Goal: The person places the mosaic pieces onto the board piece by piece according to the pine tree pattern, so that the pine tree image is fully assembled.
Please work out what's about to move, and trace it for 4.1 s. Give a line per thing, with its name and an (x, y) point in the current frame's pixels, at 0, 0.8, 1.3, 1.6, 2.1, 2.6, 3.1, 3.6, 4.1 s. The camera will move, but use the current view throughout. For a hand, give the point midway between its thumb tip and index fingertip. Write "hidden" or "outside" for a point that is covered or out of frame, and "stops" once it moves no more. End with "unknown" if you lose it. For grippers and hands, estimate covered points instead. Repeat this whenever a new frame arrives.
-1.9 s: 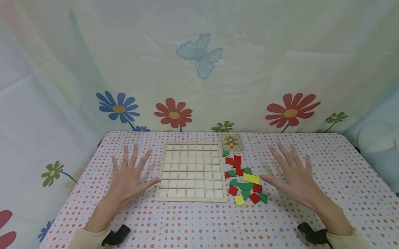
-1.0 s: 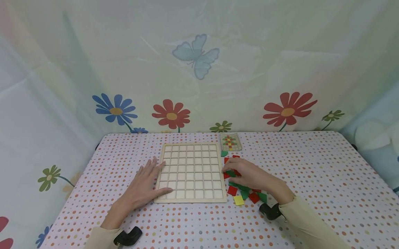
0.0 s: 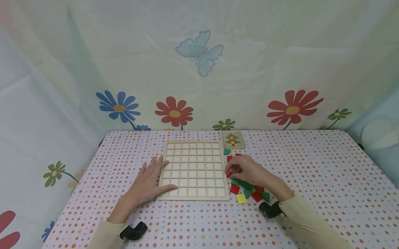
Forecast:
red triangle tile: (229, 174) (220, 158) (197, 147) (193, 145) stops
right hand: (236, 176) (229, 160) (206, 148) (201, 144) (199, 145) (199, 145) (199, 145) (216, 156) (244, 187)

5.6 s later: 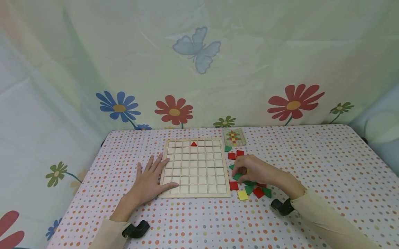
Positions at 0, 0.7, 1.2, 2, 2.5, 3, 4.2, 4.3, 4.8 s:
green quarter-circle tile: (237, 177) (239, 175) (208, 156) (186, 150) stops
right hand: (244, 181) (247, 178) (217, 159) (193, 148) (192, 149) (192, 149) (239, 193) (245, 195) (240, 188)

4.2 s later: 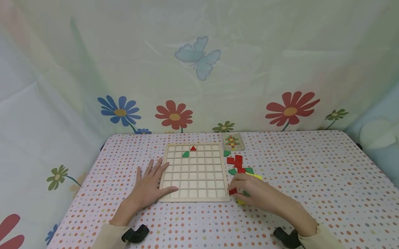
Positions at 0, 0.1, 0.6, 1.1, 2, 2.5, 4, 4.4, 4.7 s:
red square tile: (233, 191) (233, 191) (233, 190) (232, 189) (233, 189) (225, 174) (194, 153) stops
right hand: (239, 196) (245, 198) (239, 191) (238, 192) (238, 190) (232, 176) (200, 151) stops

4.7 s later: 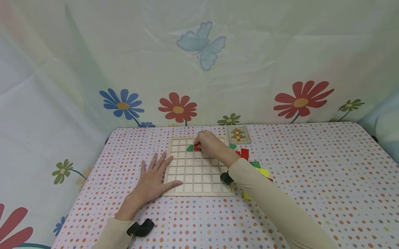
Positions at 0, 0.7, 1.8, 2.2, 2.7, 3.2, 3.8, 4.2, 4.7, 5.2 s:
green quarter-circle tile: hidden hidden (272, 189) (273, 191) (273, 191) (275, 193) (236, 168) (215, 158) (208, 145) (205, 148)
right hand: (204, 146) (206, 147) (272, 193) (278, 195) (279, 193) (280, 195) (243, 173) (222, 162) (214, 145) (211, 146)

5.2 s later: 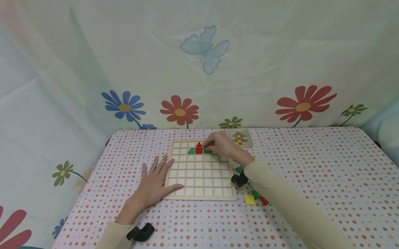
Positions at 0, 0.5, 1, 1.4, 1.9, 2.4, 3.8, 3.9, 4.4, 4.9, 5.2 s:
green quarter-circle tile: (253, 184) (253, 184) (253, 184) (253, 184) (253, 184) (253, 184) (252, 182) (252, 182) (234, 172) (199, 159) (186, 156)
right hand: (213, 148) (212, 149) (212, 150) (215, 149) (222, 148) (256, 186) (259, 185) (258, 185) (240, 176) (207, 160) (195, 156)

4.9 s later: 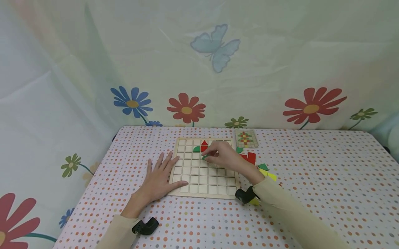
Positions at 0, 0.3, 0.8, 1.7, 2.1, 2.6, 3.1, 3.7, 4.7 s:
green quarter-circle tile: (204, 157) (192, 154) (188, 155) stops
right hand: (212, 159) (200, 154) (195, 153) (196, 157) (202, 158) (260, 184) (275, 206) (275, 201) (277, 201)

